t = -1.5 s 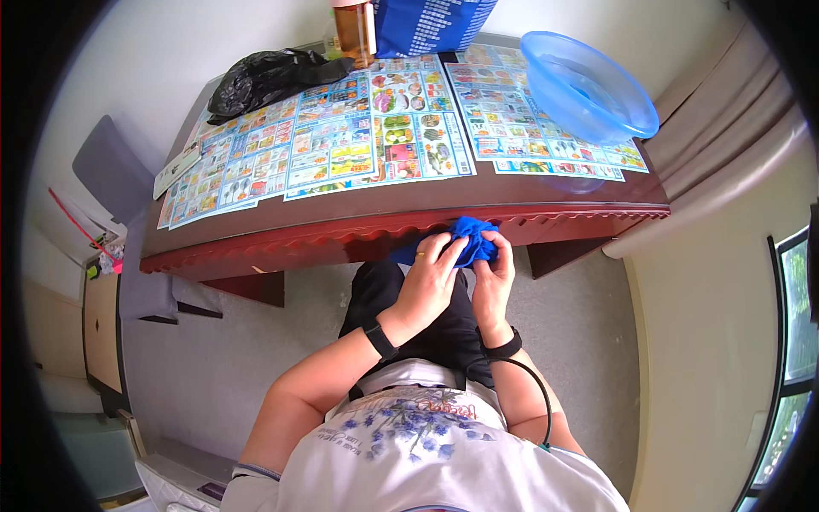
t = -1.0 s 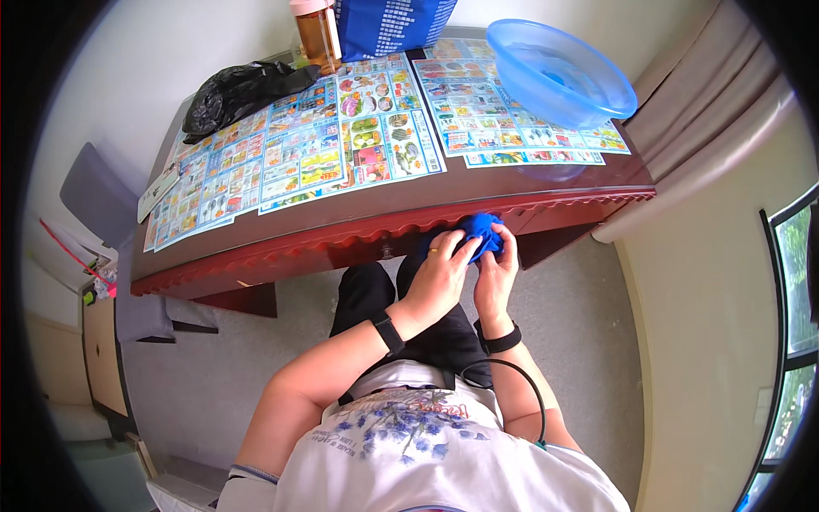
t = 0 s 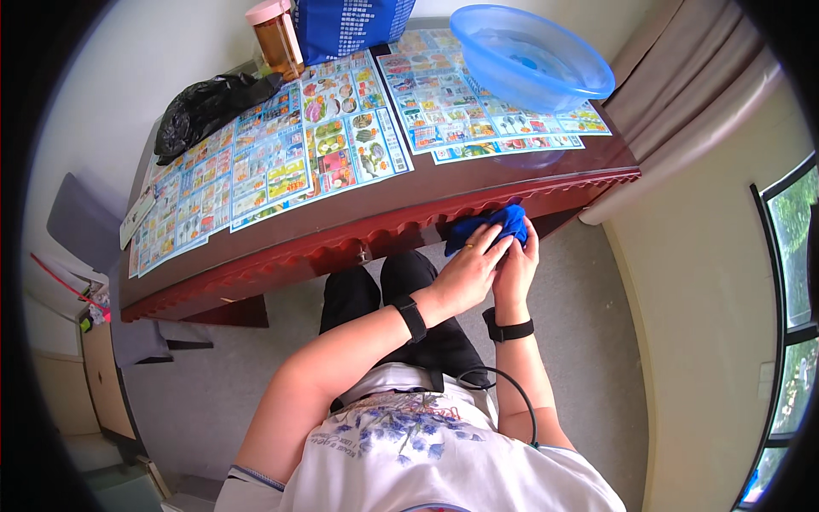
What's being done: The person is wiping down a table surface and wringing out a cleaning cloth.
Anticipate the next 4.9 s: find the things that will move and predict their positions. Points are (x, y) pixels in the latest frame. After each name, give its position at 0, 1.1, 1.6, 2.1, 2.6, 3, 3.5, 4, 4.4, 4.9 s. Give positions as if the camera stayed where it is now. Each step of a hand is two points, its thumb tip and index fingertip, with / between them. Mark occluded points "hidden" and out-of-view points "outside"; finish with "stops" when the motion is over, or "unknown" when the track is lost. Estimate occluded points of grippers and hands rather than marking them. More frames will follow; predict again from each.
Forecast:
blue cleaning cloth: (494, 227) (380, 254) (475, 228) (468, 230) (402, 252) (482, 231) (455, 243) (357, 273) (385, 266) (310, 277)
left hand: (499, 272)/(515, 237) (366, 274)/(355, 254) (455, 266)/(454, 230) (434, 278)/(427, 242) (393, 288)/(375, 256) (443, 288)/(444, 254) (407, 297)/(405, 273) (360, 293)/(355, 283) (382, 284)/(380, 281) (314, 285)/(313, 289)
right hand: (519, 237)/(528, 217) (368, 273)/(414, 237) (468, 236)/(501, 214) (464, 236)/(496, 222) (393, 258)/(412, 245) (480, 235)/(499, 218) (453, 244)/(474, 233) (366, 272)/(365, 269) (394, 268)/(394, 259) (328, 276)/(327, 277)

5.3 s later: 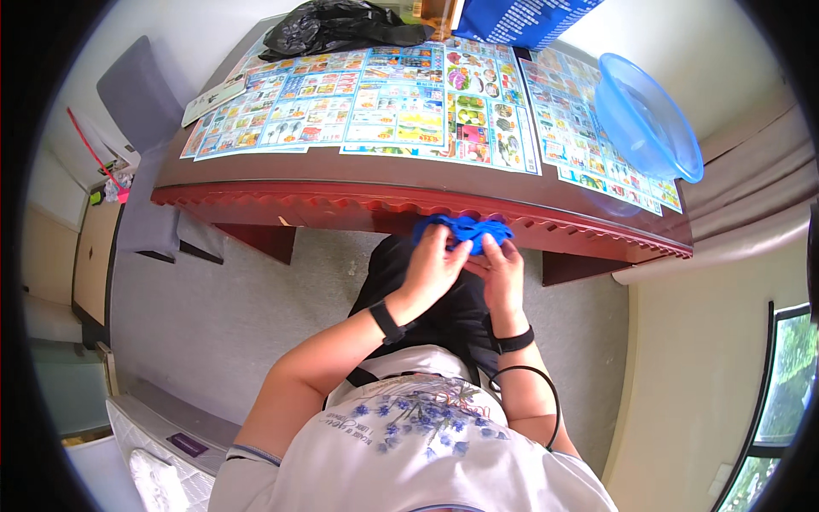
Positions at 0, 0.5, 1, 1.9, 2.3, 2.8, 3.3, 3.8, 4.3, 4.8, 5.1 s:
blue cleaning cloth: (465, 233) (445, 228) (312, 218) (407, 230) (318, 222) (429, 243) (342, 230) (259, 212) (282, 219) (242, 204) (266, 225)
left hand: (468, 244)/(462, 228) (446, 240)/(434, 230) (306, 221)/(293, 215) (418, 235)/(398, 230) (319, 225)/(312, 221) (430, 240)/(444, 236) (341, 226)/(343, 215) (260, 213)/(249, 204) (294, 208)/(301, 206) (241, 195)/(240, 196) (267, 211)/(266, 208)
right hand: (492, 236)/(489, 234) (465, 229)/(470, 227) (328, 229)/(335, 223) (433, 237)/(433, 239) (339, 242)/(346, 229) (447, 244)/(452, 238) (363, 240)/(364, 226) (303, 239)/(294, 201) (322, 235)/(308, 213) (288, 227)/(276, 210) (307, 239)/(298, 223)

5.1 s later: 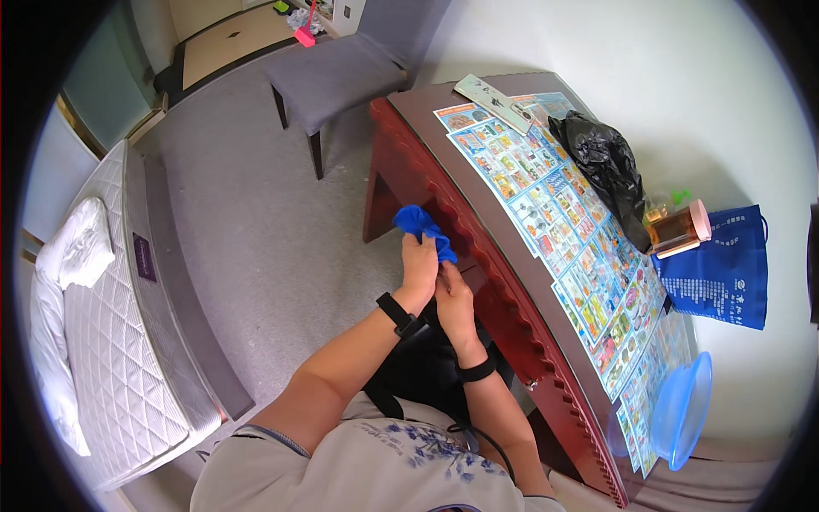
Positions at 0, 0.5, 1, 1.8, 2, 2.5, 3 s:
blue cleaning cloth: (424, 232) (429, 175) (369, 180) (388, 171) (370, 119) (373, 141) (437, 235)
left hand: (437, 225)/(435, 219) (449, 188)/(422, 164) (379, 184)/(356, 160) (387, 166)/(376, 152) (382, 121)/(368, 106) (385, 142)/(375, 126) (465, 249)/(445, 223)
right hand: (441, 278)/(445, 259) (436, 283)/(436, 266) (436, 291)/(433, 277) (449, 278)/(444, 267) (447, 281)/(442, 269) (454, 286)/(447, 275) (493, 305)/(486, 293)

